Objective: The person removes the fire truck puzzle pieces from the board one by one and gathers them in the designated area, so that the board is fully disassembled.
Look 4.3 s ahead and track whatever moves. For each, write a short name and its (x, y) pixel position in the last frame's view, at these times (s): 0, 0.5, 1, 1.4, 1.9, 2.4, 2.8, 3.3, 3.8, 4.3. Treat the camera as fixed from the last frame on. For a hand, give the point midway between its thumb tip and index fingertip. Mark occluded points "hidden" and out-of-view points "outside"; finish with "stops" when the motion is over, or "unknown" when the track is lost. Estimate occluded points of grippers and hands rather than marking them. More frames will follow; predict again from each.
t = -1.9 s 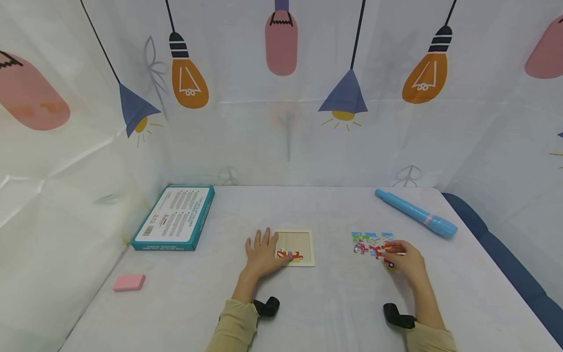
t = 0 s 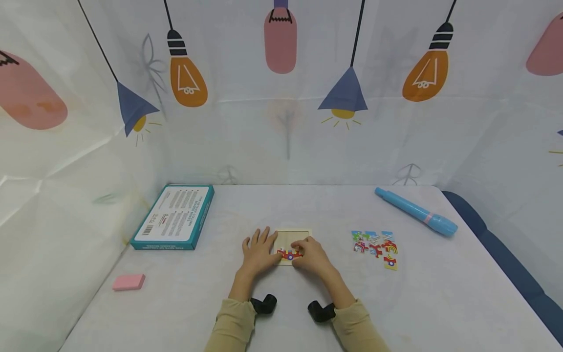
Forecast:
red puzzle edge piece with blue wheel: (291, 255) (291, 255) (314, 245) (356, 250) (376, 257) stops
red, white and yellow puzzle piece: (281, 253) (281, 253) (281, 253) (281, 253) (281, 253) (281, 253) (281, 253) (281, 253) (281, 253) (291, 248)
right hand: (292, 260) (293, 259) (318, 247) (363, 253) (387, 259) (370, 247) (322, 238) (288, 251) (283, 255) (293, 247)

